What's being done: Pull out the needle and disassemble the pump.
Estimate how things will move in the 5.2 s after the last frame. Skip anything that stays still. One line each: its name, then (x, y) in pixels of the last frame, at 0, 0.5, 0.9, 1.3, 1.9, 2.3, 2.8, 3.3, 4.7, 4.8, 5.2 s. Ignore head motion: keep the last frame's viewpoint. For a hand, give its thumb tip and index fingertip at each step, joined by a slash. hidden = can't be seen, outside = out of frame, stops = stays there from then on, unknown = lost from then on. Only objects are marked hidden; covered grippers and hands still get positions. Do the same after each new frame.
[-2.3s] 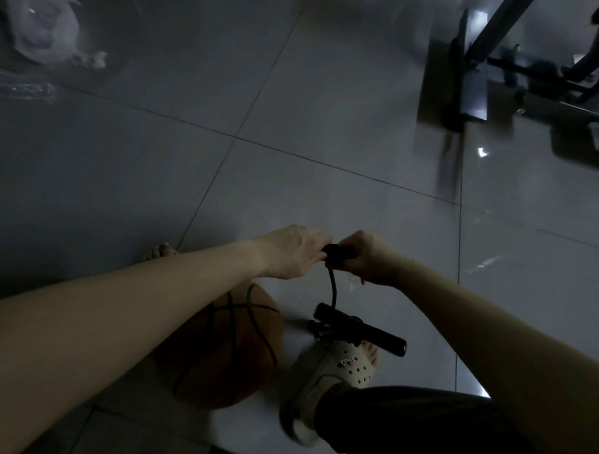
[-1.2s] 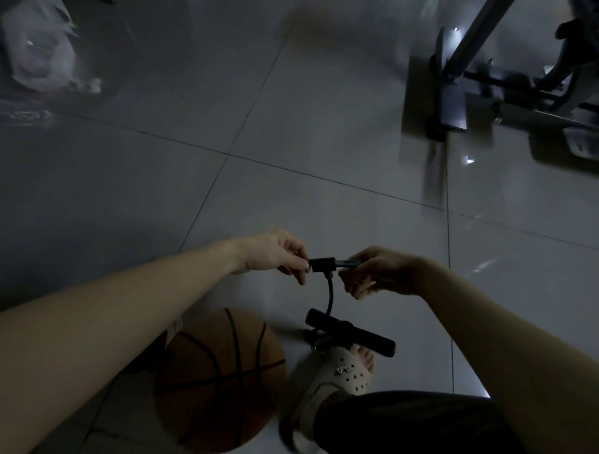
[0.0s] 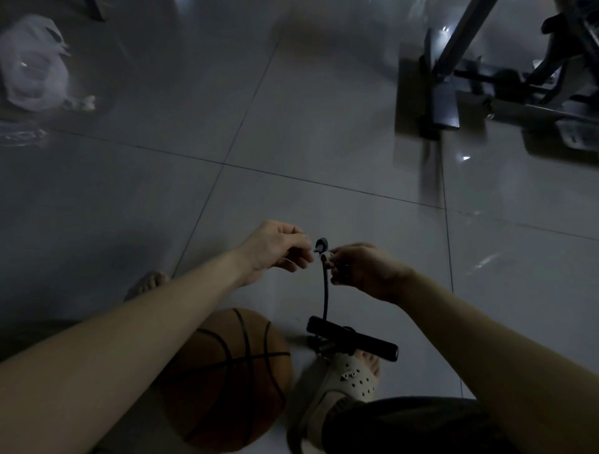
black hand pump with hose: (339, 335) (339, 336) (339, 337) (339, 337) (340, 336) (340, 336) (340, 336) (340, 335) (337, 312) (339, 312) (349, 326)
left hand: (309, 244)/(309, 250) (318, 249)/(317, 253) (318, 250)/(317, 255) (318, 251)/(317, 257) (320, 256)/(319, 259) (313, 248)/(315, 268) (320, 252)/(311, 274) (329, 248)/(319, 270) (335, 273)/(334, 287) (333, 270)/(330, 277) (347, 298)/(362, 292)
right hand: (330, 259)/(323, 260) (325, 264)/(324, 268) (325, 263)/(318, 265) (325, 263)/(318, 267) (322, 260)/(319, 266) (324, 262)/(324, 269) (321, 261)/(319, 271) (325, 277)/(323, 272) (339, 284)/(345, 279) (345, 279)/(351, 271) (348, 296)/(347, 282)

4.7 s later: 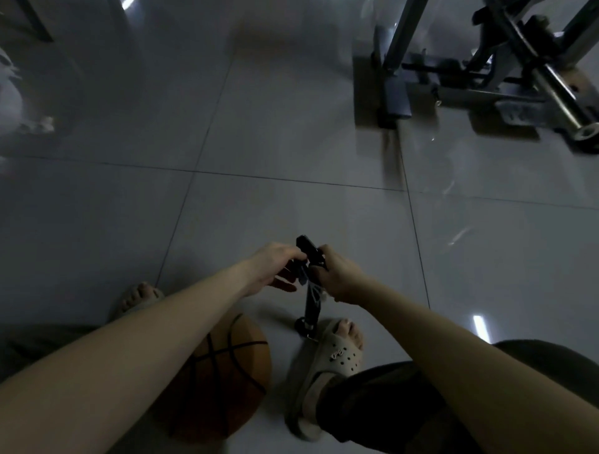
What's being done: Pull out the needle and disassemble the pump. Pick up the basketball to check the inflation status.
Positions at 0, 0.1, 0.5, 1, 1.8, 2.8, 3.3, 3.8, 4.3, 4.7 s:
black hand pump with hose: (313, 290) (314, 290) (320, 302) (299, 316) (348, 288) (322, 259) (304, 222) (336, 232) (329, 281) (322, 306)
orange basketball: (210, 376) (210, 376) (210, 376) (210, 376) (210, 376) (210, 376) (210, 376) (210, 376) (210, 376) (214, 362)
left hand: (306, 256)/(307, 268) (304, 253)/(303, 260) (313, 270)/(326, 263) (357, 136)/(371, 103) (306, 130)/(306, 119) (310, 168)/(299, 160) (284, 130)/(269, 119) (340, 258)/(339, 235) (325, 299)/(320, 279) (241, 348)/(224, 289)
right hand: (312, 265)/(317, 260) (316, 260)/(321, 253) (314, 268)/(314, 258) (350, 186)/(350, 159) (299, 191)/(306, 188) (292, 185)/(295, 183) (298, 222)/(295, 212) (340, 214)/(338, 220) (318, 279)/(328, 283) (318, 314)/(327, 313)

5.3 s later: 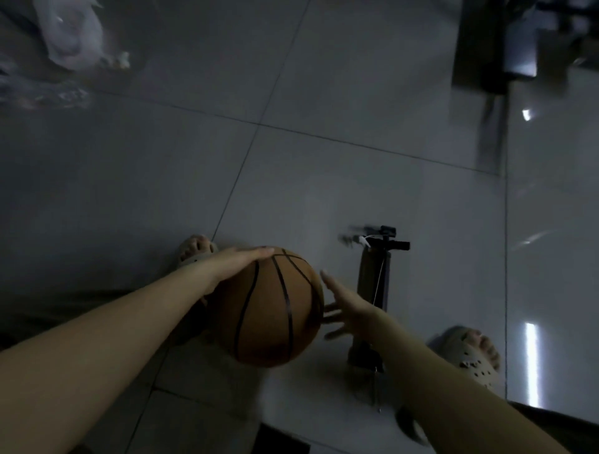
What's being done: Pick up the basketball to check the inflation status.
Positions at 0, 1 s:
orange basketball: (266, 306) (324, 264)
left hand: (276, 250)/(253, 255) (324, 250)/(298, 218)
right hand: (318, 271)/(320, 286) (349, 247)/(367, 231)

